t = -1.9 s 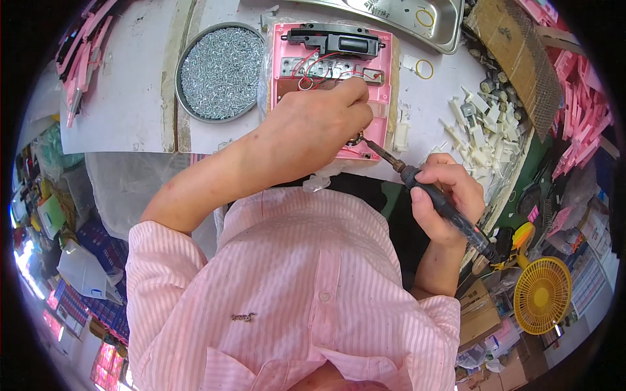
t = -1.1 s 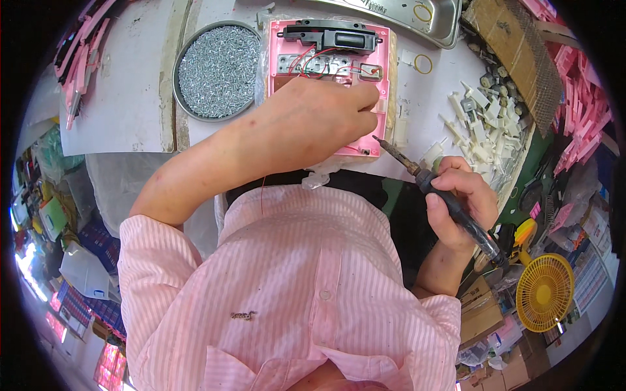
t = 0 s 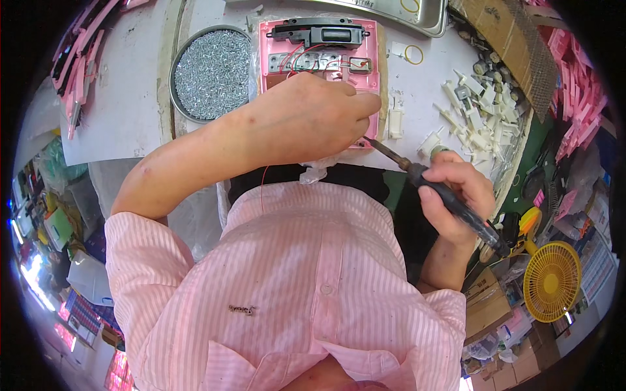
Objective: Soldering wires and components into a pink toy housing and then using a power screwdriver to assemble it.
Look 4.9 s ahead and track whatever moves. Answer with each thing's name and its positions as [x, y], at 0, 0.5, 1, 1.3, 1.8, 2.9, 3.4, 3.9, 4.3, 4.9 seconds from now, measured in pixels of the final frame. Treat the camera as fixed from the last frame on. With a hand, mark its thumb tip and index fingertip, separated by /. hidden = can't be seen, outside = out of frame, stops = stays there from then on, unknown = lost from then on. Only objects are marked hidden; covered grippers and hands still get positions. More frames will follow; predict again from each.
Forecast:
black soldering iron: [440, 193] [543, 268] hidden hidden hidden hidden hidden hidden hidden hidden
left hand: [339, 137]/[338, 128] [324, 127]/[334, 117] [336, 112]/[337, 102] [332, 125]/[344, 107] [340, 74]/[350, 58] [325, 105]/[350, 76] [309, 124]/[343, 84] [284, 133]/[329, 92] [301, 123]/[338, 86] [280, 133]/[346, 86]
right hand: [421, 190]/[432, 173] [546, 262]/[548, 264] [543, 220]/[540, 204] [403, 158]/[413, 135] [390, 93]/[394, 83] [382, 117]/[378, 104] [354, 152]/[353, 118] unknown

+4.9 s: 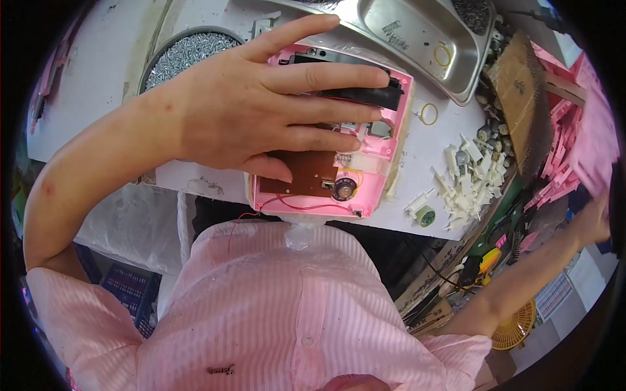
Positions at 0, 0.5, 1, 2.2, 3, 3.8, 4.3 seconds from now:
pink plastic back cover: [595, 132] [522, 219] [355, 111] [343, 124] stops
left hand: [266, 178]/[359, 146] [338, 137]/[364, 140] [287, 177]/[264, 67] [255, 188]/[235, 141] [196, 112]/[181, 101] [311, 173]/[321, 171] [246, 96]/[230, 80]
right hand: [605, 183]/[612, 182] [529, 248]/[543, 265] [407, 210]/[458, 135] [335, 192]/[339, 120] [299, 199]/[281, 158] unknown

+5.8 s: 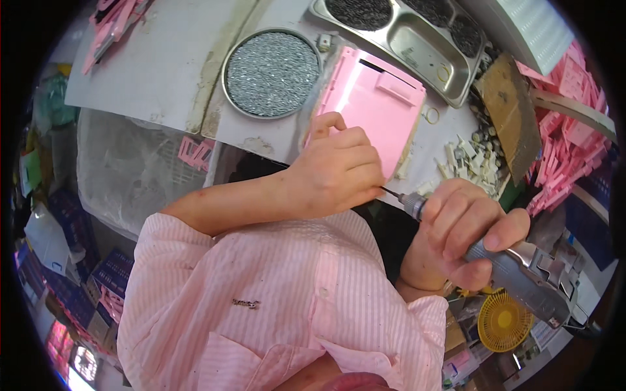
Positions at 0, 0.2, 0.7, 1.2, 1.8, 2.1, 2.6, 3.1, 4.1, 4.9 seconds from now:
gray power screwdriver: [504, 262] [515, 239] [515, 191] [540, 207] [527, 204] [546, 152] [525, 117] [548, 134] [566, 190] [542, 124]
left hand: [365, 174]/[372, 166] [294, 82]/[291, 76] [285, 62]/[273, 60] [382, 149]/[382, 141] [382, 157]/[382, 149] [388, 125]/[377, 117] [378, 128]/[367, 118] [392, 120]/[388, 110] [397, 129]/[392, 124] [381, 115]/[378, 113]
right hand: [476, 276]/[496, 232] [491, 245]/[505, 208] [481, 159]/[495, 150] [525, 204]/[531, 170] [495, 195]/[505, 164] [513, 111]/[523, 107] [483, 76]/[496, 78] [526, 105]/[531, 85] [567, 201]/[573, 160] [511, 84]/[525, 79]

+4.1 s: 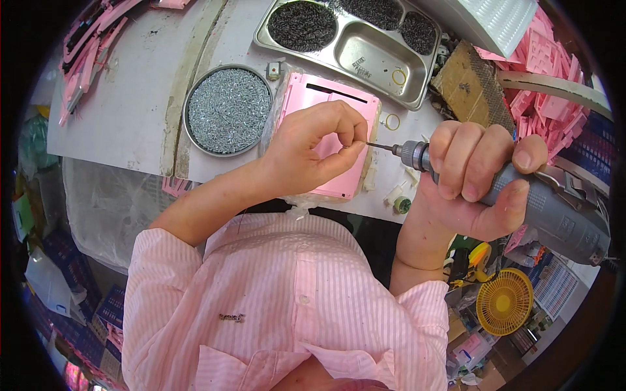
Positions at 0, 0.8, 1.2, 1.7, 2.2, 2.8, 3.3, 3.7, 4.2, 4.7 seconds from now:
gray power screwdriver: [523, 194] [500, 118] [475, 106] [477, 166] [396, 35] [394, 45] [384, 86] [368, 79] [364, 92] [329, 137]
left hand: [351, 148]/[344, 146] [337, 135]/[333, 134] [335, 141]/[334, 136] [324, 142]/[331, 130] [239, 119]/[237, 109] [260, 123]/[248, 116] [252, 118]/[238, 114] [240, 111]/[231, 110] [243, 121]/[233, 122] [270, 143]/[262, 139]
right hand: [525, 205]/[527, 163] [460, 83]/[476, 73] [417, 75]/[434, 68] [451, 177]/[447, 121] [327, 28]/[338, 14] [367, 35]/[360, 5] [374, 111]/[346, 51] [349, 80]/[315, 45] [332, 93]/[299, 52] [301, 143]/[284, 77]

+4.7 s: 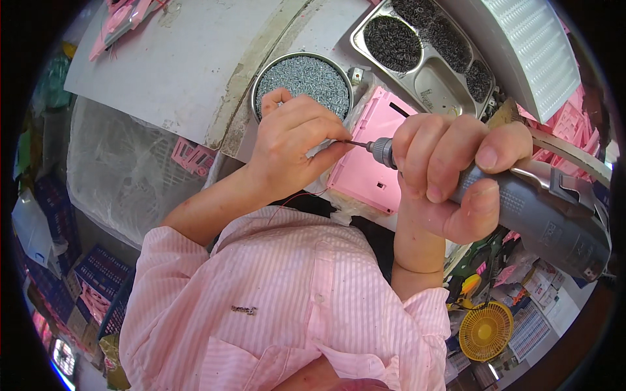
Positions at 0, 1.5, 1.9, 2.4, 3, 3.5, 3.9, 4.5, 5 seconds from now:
pink toy housing with circuit board: [358, 202] [358, 202] [358, 202] [369, 189] [194, 182] hidden hidden hidden hidden
pink plastic back cover: [372, 156] [372, 156] [372, 156] [388, 162] [191, 178] hidden hidden hidden hidden
gray power screwdriver: [509, 200] [493, 211] [448, 243] [507, 311] [543, 245] [545, 146] stops
pink toy housing with loose wires: hidden hidden hidden hidden hidden hidden [433, 27] [387, 152] [392, 154]
left hand: [344, 146]/[342, 142] [350, 152]/[351, 148] [300, 141]/[320, 99] [426, 145]/[443, 132] [171, 184]/[165, 186] unknown
right hand: [487, 194]/[488, 142] [462, 208]/[462, 162] [368, 231]/[395, 205] [475, 343]/[506, 311] [537, 281]/[544, 222] [539, 275]/[574, 252] [492, 166]/[439, 120] [408, 155]/[428, 145] [428, 174]/[432, 173]

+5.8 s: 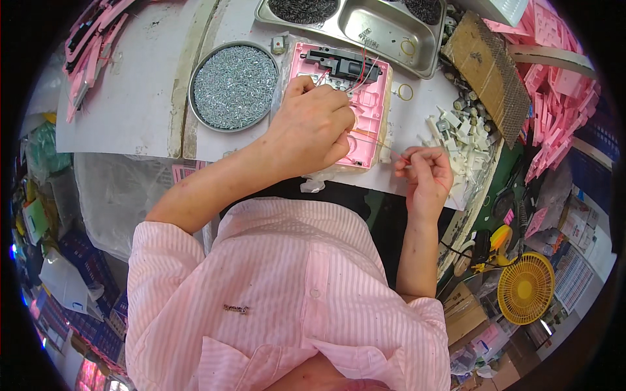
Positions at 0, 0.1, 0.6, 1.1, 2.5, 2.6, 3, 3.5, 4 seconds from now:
small round speaker: hidden hidden hidden hidden hidden hidden hidden [353, 119] [347, 143]
left hand: [341, 133]/[343, 128] [340, 133]/[342, 127] [341, 123]/[342, 114] [316, 198]/[334, 187] [294, 166]/[297, 155] [295, 167]/[299, 155] [294, 174]/[298, 160] [293, 164]/[293, 154] [285, 162]/[284, 154]
right hand: [416, 153]/[416, 155] [409, 172]/[412, 173] [403, 193]/[408, 197] [333, 203]/[346, 157] unknown

